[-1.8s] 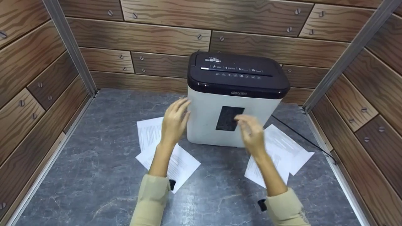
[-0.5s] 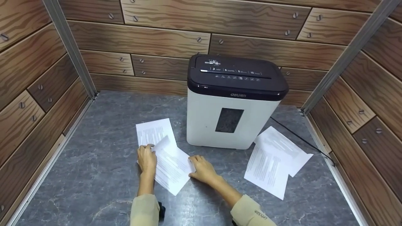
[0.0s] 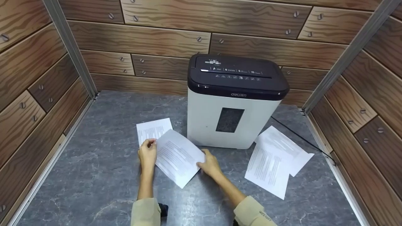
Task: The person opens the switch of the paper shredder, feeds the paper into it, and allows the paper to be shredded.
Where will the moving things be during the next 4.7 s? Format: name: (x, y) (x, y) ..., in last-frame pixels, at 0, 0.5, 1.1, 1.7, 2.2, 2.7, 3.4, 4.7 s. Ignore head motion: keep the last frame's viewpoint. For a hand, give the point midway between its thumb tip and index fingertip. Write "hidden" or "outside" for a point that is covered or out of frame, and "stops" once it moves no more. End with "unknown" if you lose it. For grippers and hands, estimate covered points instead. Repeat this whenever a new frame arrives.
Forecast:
printed paper sheet: (178, 158) (187, 152) (202, 140) (218, 130) (227, 118) (240, 93) (249, 69) (247, 72)
left hand: (163, 144) (167, 145) (180, 140) (190, 131) (195, 119) (201, 93) (212, 70) (215, 75)
right hand: (206, 159) (218, 152) (238, 137) (257, 126) (268, 116) (288, 95) (300, 71) (286, 81)

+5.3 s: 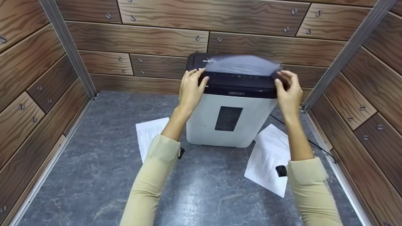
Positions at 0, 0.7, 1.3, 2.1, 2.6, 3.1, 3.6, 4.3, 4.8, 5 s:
left hand: (212, 78) (216, 86) (215, 85) unknown
right hand: (282, 81) (274, 89) stops

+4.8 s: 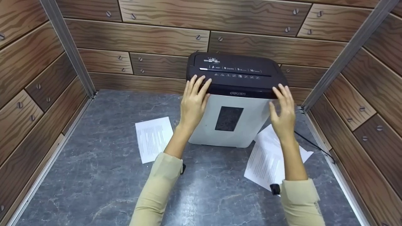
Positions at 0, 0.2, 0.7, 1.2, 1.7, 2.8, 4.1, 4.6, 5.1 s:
printed paper sheet: (268, 168) (268, 168) (264, 169) (250, 171) (244, 171) (243, 171) (247, 154) (238, 140) (234, 131)
left hand: (216, 91) (214, 100) (225, 144) (233, 168) (231, 170) (231, 170) (237, 145) (226, 134) (219, 127)
right hand: (276, 100) (276, 120) (260, 163) (242, 163) (257, 158) (260, 156) (265, 138) (268, 129) (254, 140)

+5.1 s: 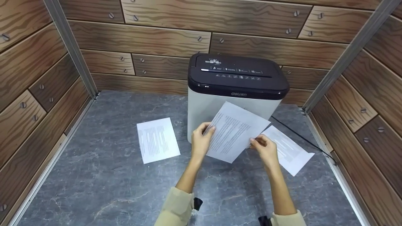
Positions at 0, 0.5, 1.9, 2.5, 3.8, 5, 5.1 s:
printed paper sheet: (235, 131) (234, 132) (251, 87) (254, 63) (252, 77) (242, 68) (242, 68)
left hand: (220, 128) (214, 132) (219, 91) (225, 60) (221, 75) (219, 88) (219, 88)
right hand: (255, 141) (258, 141) (280, 97) (289, 66) (272, 79) (278, 93) (277, 93)

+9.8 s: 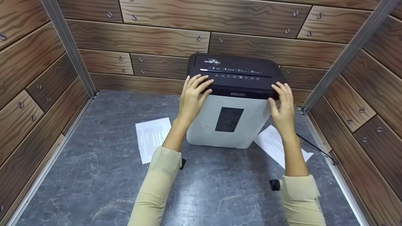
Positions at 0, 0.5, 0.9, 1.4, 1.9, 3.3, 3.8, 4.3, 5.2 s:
printed paper sheet with bent corner: (274, 145) (274, 145) (281, 153) (268, 173) (245, 167) (235, 167) (235, 167) (238, 157) (234, 147)
left hand: (218, 90) (215, 118) (222, 157) (232, 170) (238, 176) (227, 176) (227, 174) (220, 149) (214, 144)
right hand: (275, 96) (270, 139) (268, 158) (254, 181) (241, 183) (260, 152) (261, 155) (269, 149) (267, 150)

